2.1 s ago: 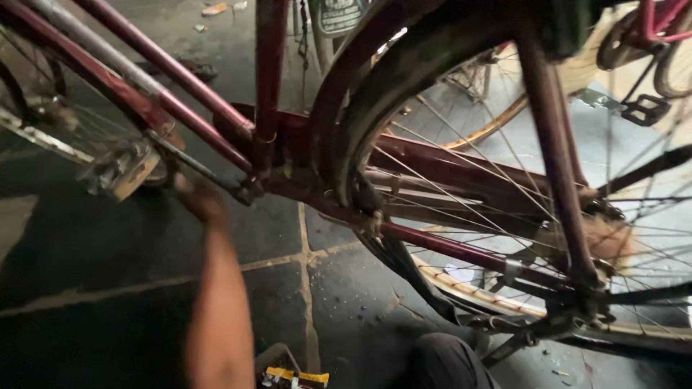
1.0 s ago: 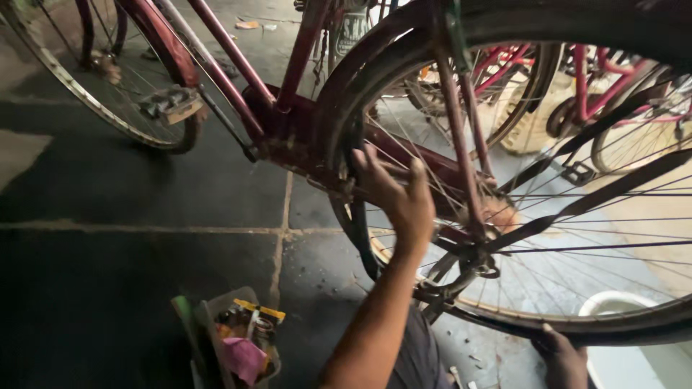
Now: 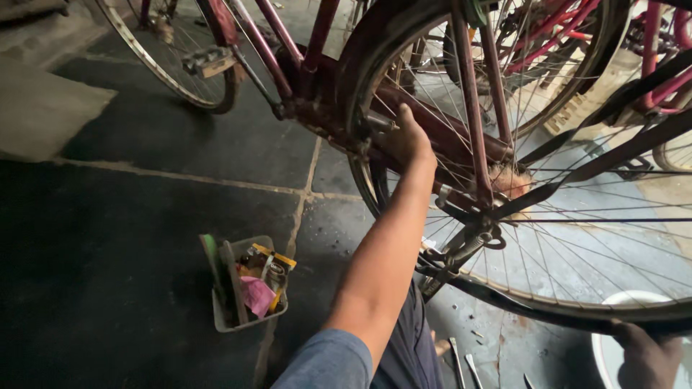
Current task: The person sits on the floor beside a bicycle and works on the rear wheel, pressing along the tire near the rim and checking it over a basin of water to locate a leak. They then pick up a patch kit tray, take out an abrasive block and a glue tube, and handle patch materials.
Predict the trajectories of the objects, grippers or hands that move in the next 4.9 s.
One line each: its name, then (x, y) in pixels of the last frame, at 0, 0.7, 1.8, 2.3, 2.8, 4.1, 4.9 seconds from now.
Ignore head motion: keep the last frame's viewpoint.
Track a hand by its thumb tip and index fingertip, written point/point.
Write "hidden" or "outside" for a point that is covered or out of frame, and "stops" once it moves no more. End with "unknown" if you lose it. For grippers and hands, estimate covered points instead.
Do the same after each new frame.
bicycle rear wheel with black tire: (519, 173) (509, 177) (484, 206) (490, 203) (532, 196) (511, 179) (514, 176)
black rubber inner tube: (438, 272) (449, 281) (396, 252) (396, 249) (483, 287) (429, 268) (457, 287)
left hand: (404, 101)/(376, 127) (438, 108)/(391, 104) (519, 343)/(518, 329) (507, 335)/(511, 325) (572, 332)/(575, 330) (413, 92)/(374, 79) (403, 92)/(360, 107)
right hand: (616, 320)/(630, 309) (592, 306)/(629, 308) (547, 354)/(566, 348) (527, 353)/(533, 346) (589, 362)/(585, 339) (459, 302)/(464, 289) (501, 315)/(506, 309)

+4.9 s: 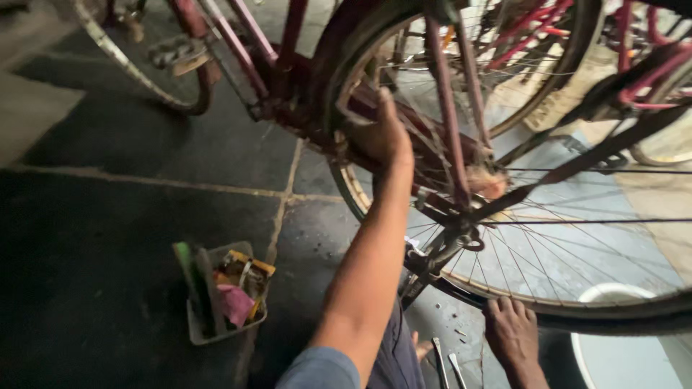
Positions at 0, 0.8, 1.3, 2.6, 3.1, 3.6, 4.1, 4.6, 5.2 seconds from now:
bicycle rear wheel with black tire: (497, 173) (476, 168) (467, 168) (464, 174) (454, 175) (468, 175) (461, 182) (462, 188) (450, 196)
black rubber inner tube: (443, 286) (457, 282) (448, 290) (448, 295) (440, 293) (503, 315) (514, 324) hidden hidden
left hand: (383, 90)/(340, 106) (513, 366)/(505, 309) (492, 343)/(488, 320) (493, 344)/(490, 321) (469, 340)/(483, 310) (474, 322)/(473, 295) (475, 344)/(491, 316) (485, 333)/(494, 311) (491, 322)/(492, 300)
right hand: (488, 314)/(492, 307) (597, 334)/(609, 330) (565, 358)/(571, 341) (537, 362)/(549, 354) (492, 342)/(505, 340) (555, 337)/(574, 339) (532, 358)/(547, 354) (507, 365)/(526, 357) (571, 342)/(575, 329)

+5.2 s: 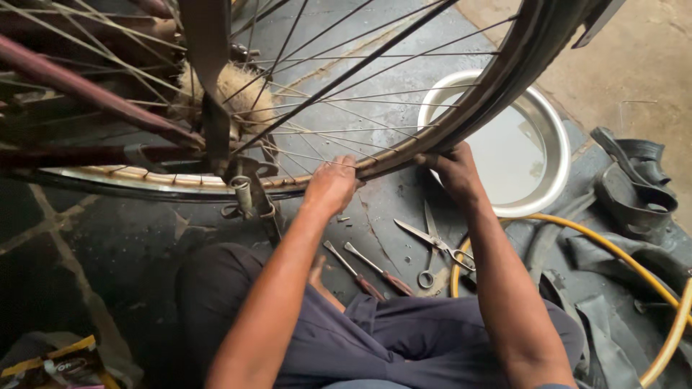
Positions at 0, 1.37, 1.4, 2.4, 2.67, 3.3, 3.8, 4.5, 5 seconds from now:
bicycle rear wheel with black tire: (238, 81) (234, 76) (234, 78) (227, 45) (230, 49) (237, 17) (224, 16) (230, 53) (232, 59)
left hand: (359, 182)/(349, 161) (371, 185)/(355, 158) (370, 185)/(354, 161) (428, 150)/(418, 116) (370, 183)/(368, 168) (424, 115)/(412, 89) (410, 114)/(404, 102) (459, 153)/(445, 116) (365, 192)/(353, 172)
right hand: (420, 160)/(419, 145) (481, 121)/(449, 113) (480, 121)/(448, 113) (492, 102)/(463, 90) (483, 114)/(449, 102) (470, 100)/(439, 103) (455, 114)/(421, 110) (526, 68)/(495, 77) (613, 161)/(559, 118)

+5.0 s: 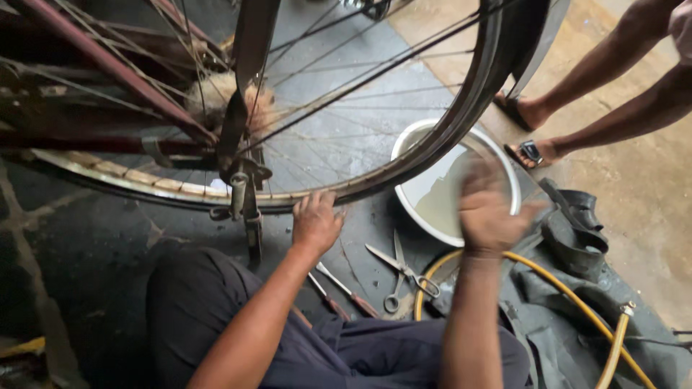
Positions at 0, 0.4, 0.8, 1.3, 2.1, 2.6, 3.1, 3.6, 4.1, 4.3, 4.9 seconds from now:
bicycle rear wheel with black tire: (238, 86) (239, 94) (234, 97) (222, 61) (209, 53) (215, 60) (226, 86) (207, 65) (194, 64) (202, 56) (210, 56)
left hand: (342, 213)/(333, 195) (351, 210)/(333, 178) (347, 204)/(338, 187) (378, 181)/(371, 166) (414, 170)/(403, 133) (381, 190)/(388, 164) (321, 206)/(316, 200) (354, 196)/(341, 171) (354, 188)/(339, 168) (360, 182)/(351, 166) (402, 188)/(396, 159)
right hand: (544, 200)/(504, 162) (466, 175)/(427, 175) (433, 154)/(412, 147) (455, 151)/(413, 140) (373, 162)/(376, 146) (373, 179)/(374, 165) (376, 186)/(379, 178) (426, 162)/(395, 154) (420, 151)/(395, 142) (420, 150)/(394, 144) (410, 201)/(398, 206)

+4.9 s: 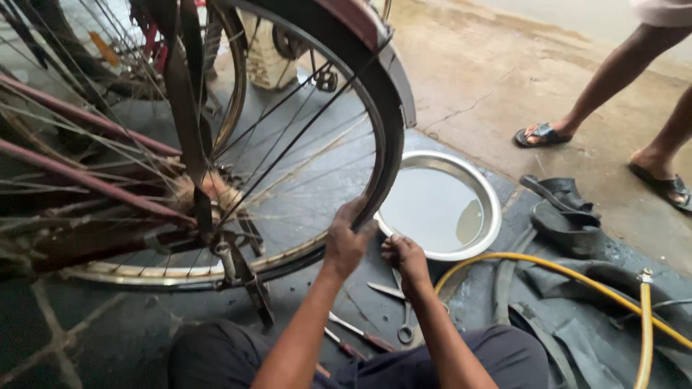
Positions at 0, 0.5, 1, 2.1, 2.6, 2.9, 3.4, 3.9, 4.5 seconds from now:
bicycle rear wheel with black tire: (195, 162) (208, 163) (198, 161) (242, 230) (227, 189) (230, 181) (255, 188) (273, 194) (256, 183)
red-handled wide flat screwdriver: (362, 333) (362, 333) (362, 333) (362, 333) (366, 307) (442, 248) (325, 238) (301, 260) (391, 209)
left hand: (373, 220)/(362, 197) (360, 210)/(359, 201) (396, 149)/(386, 145) (334, 259)/(333, 244) (322, 250)/(343, 263) (312, 242)/(333, 256) (278, 255)/(297, 255) (269, 262)/(288, 245) (285, 251)/(296, 252)
right hand: (394, 231)/(386, 238) (359, 184)/(379, 181) (374, 174)/(369, 166) (378, 327)/(386, 319) (379, 312)/(387, 304) (450, 249)/(452, 244) (387, 248)/(375, 237) (344, 276)/(348, 273) (417, 205)/(414, 197)

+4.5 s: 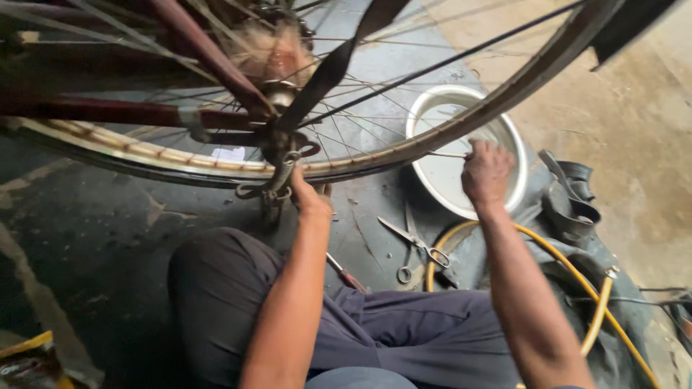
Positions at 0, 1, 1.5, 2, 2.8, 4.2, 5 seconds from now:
bicycle rear wheel with black tire: (276, 59) (304, 76) (296, 67) (302, 67) (313, 73) (327, 73) (322, 64)
red-handled wide flat screwdriver: (467, 158) (364, 189) (450, 166) (380, 244) (363, 207) (368, 165) (441, 174)
left hand: (296, 159)/(303, 162) (292, 162)/(303, 148) (299, 166)/(305, 166) (307, 155)/(311, 161) (300, 160)/(314, 148) (296, 158)/(300, 152) (333, 152)/(337, 154)
right hand: (465, 154)/(464, 143) (355, 205)/(367, 199) (452, 164)/(450, 162) (375, 246)/(374, 235) (350, 229)/(368, 199) (368, 175)/(374, 180) (422, 172)/(432, 160)

